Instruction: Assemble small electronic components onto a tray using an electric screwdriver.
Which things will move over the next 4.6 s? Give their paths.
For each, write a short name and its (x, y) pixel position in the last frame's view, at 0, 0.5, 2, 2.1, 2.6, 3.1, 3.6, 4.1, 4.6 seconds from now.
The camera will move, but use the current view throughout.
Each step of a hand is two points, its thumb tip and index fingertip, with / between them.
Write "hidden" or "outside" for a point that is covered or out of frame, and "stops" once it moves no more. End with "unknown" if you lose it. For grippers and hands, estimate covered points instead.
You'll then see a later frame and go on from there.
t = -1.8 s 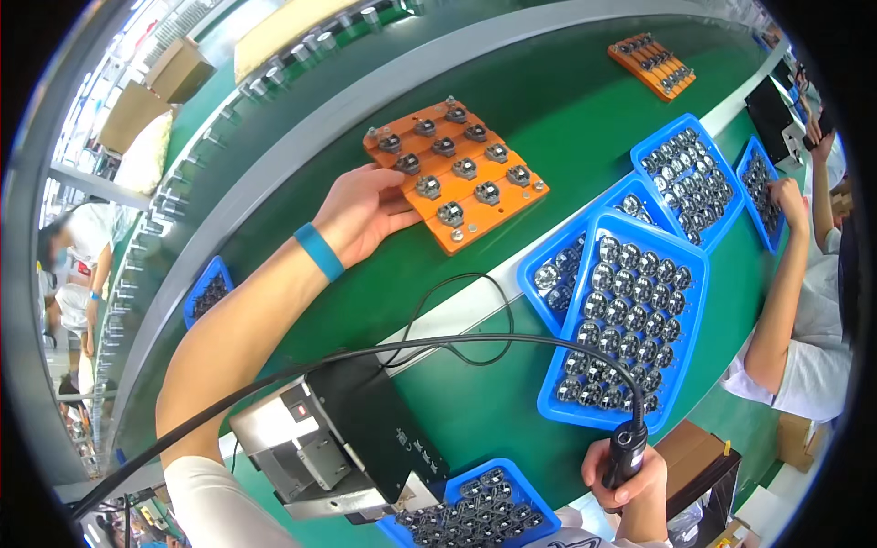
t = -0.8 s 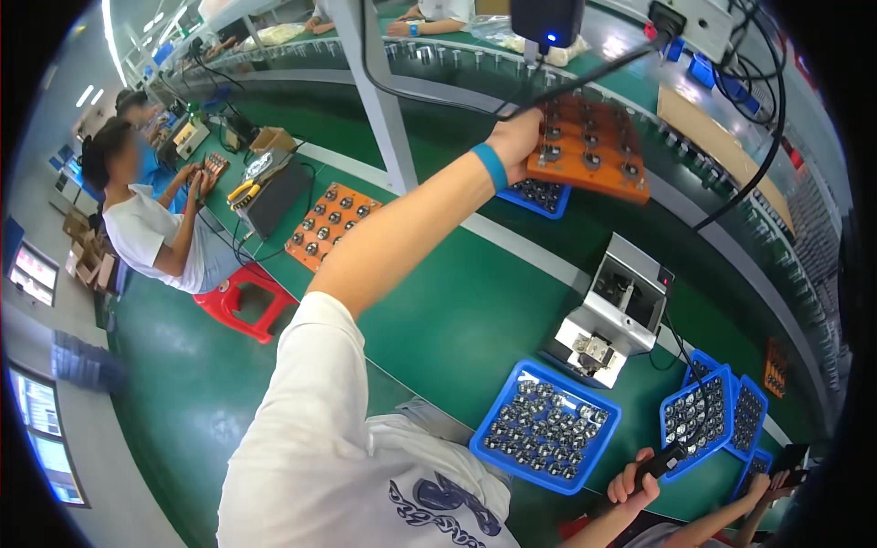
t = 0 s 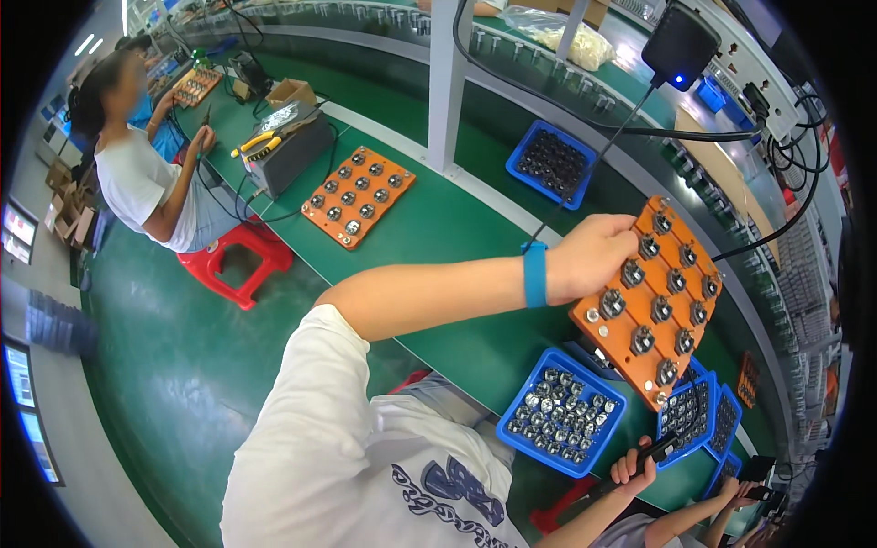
orange fixture board with round components: (654, 299) (687, 318) (440, 267) (455, 268) stops
black electric screwdriver: (644, 459) (645, 454) (635, 460) (636, 466) (664, 463) (657, 482) (643, 485) stops
left hand: (635, 241)/(656, 248) (682, 255)/(693, 268) (404, 208)/(389, 225) (419, 212)/(399, 225) (487, 352)/(504, 334) (528, 389)/(547, 382) (513, 395)/(517, 379) (526, 399)/(538, 381) (543, 409)/(553, 390)
right hand: (652, 458)/(644, 440) (649, 457)/(642, 438) (649, 456)/(640, 437) (649, 460)/(640, 441) (667, 461)/(666, 439) (663, 493)/(685, 465) (646, 493)/(662, 471) (642, 491)/(662, 471) (638, 495)/(659, 474)

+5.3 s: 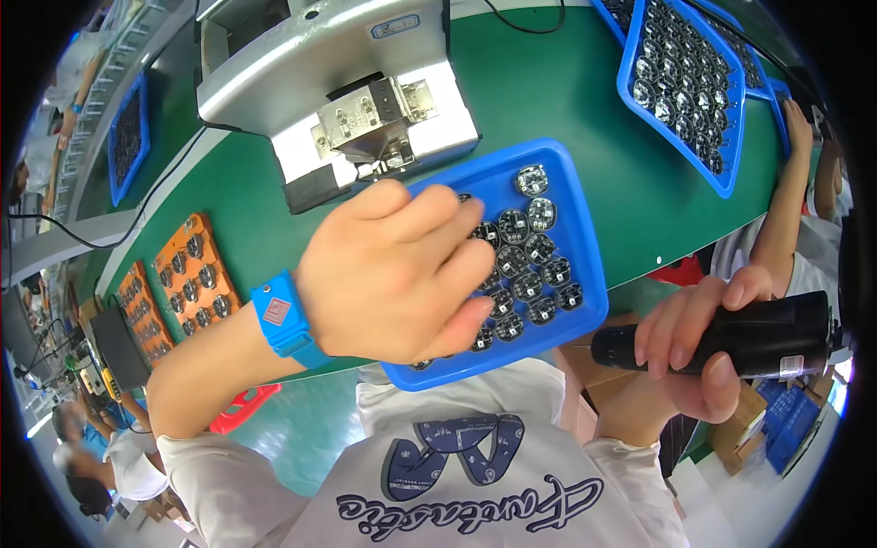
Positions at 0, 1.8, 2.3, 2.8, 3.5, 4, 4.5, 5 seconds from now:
black electric screwdriver: (724, 340) outside outside (738, 133) (729, 136) (717, 123) (696, 116) (693, 140)
left hand: (457, 304)/(450, 263) (430, 379)/(441, 356) (422, 365)/(430, 344) (446, 328)/(439, 318) (492, 295)/(490, 268) (508, 284)/(503, 257) (518, 274)/(507, 243) (518, 280)/(507, 240)

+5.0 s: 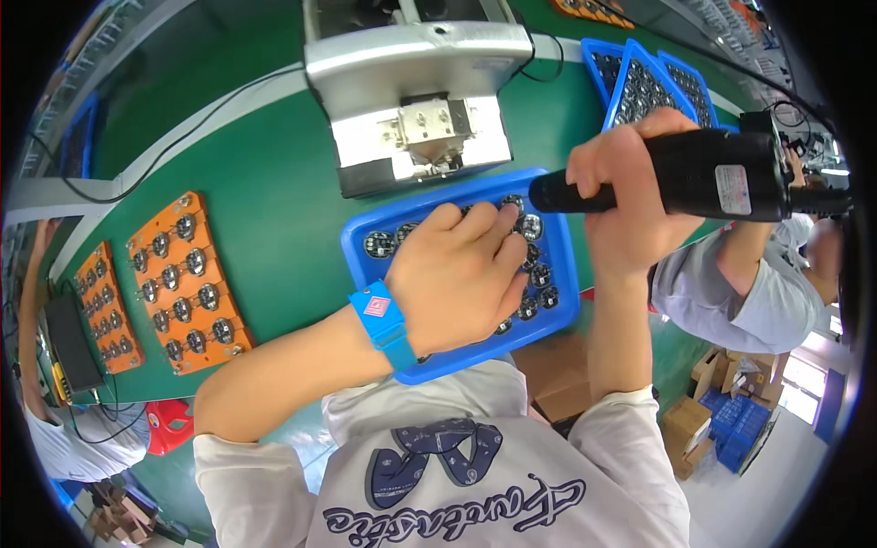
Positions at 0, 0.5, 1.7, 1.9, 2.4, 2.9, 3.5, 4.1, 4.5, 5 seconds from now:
black electric screwdriver: (669, 178) (635, 55) (680, 195) (673, 194) (665, 215) (687, 149) (585, 35) (558, 289) (533, 285) (522, 282)
left hand: (512, 282)/(503, 248) (511, 298)/(508, 278) (483, 283)/(497, 249) (483, 284)/(498, 247) (482, 287)/(498, 247) (398, 310)/(410, 266) (389, 314)/(358, 257) (401, 321)/(396, 278) (419, 321)/(415, 280) (420, 318)/(417, 280)
right hand: (625, 132)/(642, 111) (556, 64)/(542, 19) (618, 149)/(647, 108) (604, 155)/(631, 123) (594, 169)/(625, 157) (610, 153)/(654, 55) (529, 112)/outside (518, 235)/(564, 129) (497, 240)/(545, 138) (489, 231)/(528, 136)

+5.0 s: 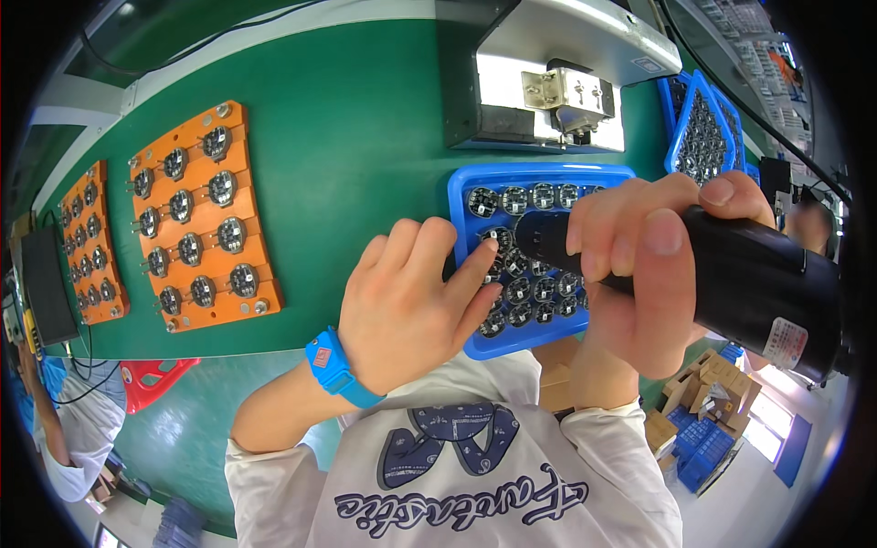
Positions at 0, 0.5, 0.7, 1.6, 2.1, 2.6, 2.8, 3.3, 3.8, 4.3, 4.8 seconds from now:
black electric screwdriver: (688, 267) (680, 265) (680, 264) (757, 114) (716, 290) (676, 283) (674, 284) (667, 286) (664, 328) (756, 233) (743, 135)
left hand: (482, 291)/(488, 250) (480, 290)/(488, 250) (479, 288)/(487, 248) (480, 292)/(488, 250) (449, 280)/(472, 238) (450, 279)/(480, 242) unknown
right hand: (667, 215)/(714, 150) (663, 238)/(693, 153) (630, 211)/(674, 156) (755, 146)/(742, 47) (735, 248)/(769, 157) (646, 238)/(695, 157) (646, 237)/(696, 163) (645, 241)/(698, 174) (583, 290)/(654, 249) (801, 231)/(821, 163) (722, 163)/(739, 74)

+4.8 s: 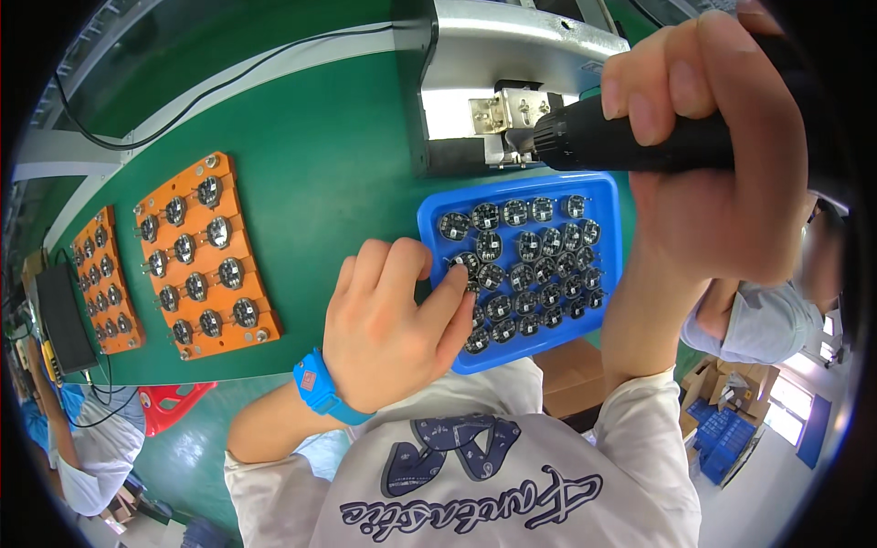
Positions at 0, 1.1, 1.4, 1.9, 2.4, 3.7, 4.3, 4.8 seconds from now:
black electric screwdriver: (692, 130) (695, 140) (679, 256) (659, 249) (645, 251) (686, 137) (669, 279) (660, 274)
left hand: (456, 303)/(455, 277) (457, 303)/(471, 272) (474, 312)/(482, 270) (488, 308)/(487, 259) (487, 310)/(485, 260) (451, 300)/(472, 251) (434, 322)/(487, 276) (448, 312)/(493, 261)
right hand: (673, 165)/(677, 61) (671, 119)/outside (709, 203)/(719, 102) (646, 218)/(682, 119) (606, 223)/(649, 115) (650, 190)/(677, 147) (648, 224)/(674, 154) (624, 219)/(657, 167)

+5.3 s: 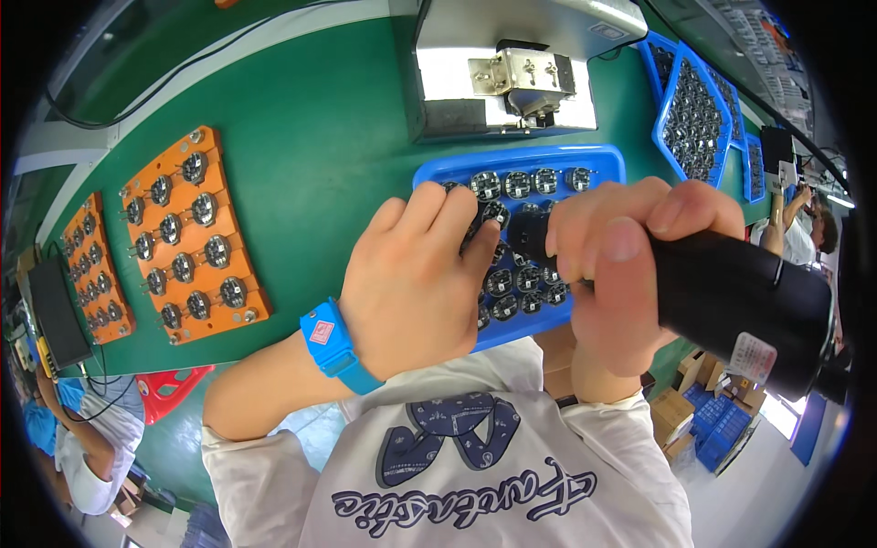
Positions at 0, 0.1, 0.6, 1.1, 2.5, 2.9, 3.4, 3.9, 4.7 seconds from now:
black electric screwdriver: (681, 281) (675, 289) (705, 92) (729, 243) (720, 322) (704, 246) (688, 233) (700, 253) (716, 88)
left hand: (470, 269)/(481, 234) (468, 268)/(479, 235) (462, 294)/(478, 244) (479, 296)/(515, 243) (526, 269)/(546, 253) (520, 308)/(532, 257) (520, 296)/(522, 237) (526, 285)/(517, 237) (528, 294)/(523, 244)
right hand: (605, 224)/(657, 195) (607, 232)/(656, 203) (745, 223)/(772, 168) (731, 197)/(758, 138) (799, 319)/(827, 257) (720, 222)/(747, 152) (686, 183)/(714, 120) (616, 189)/(660, 154) (713, 109)/(687, 37)

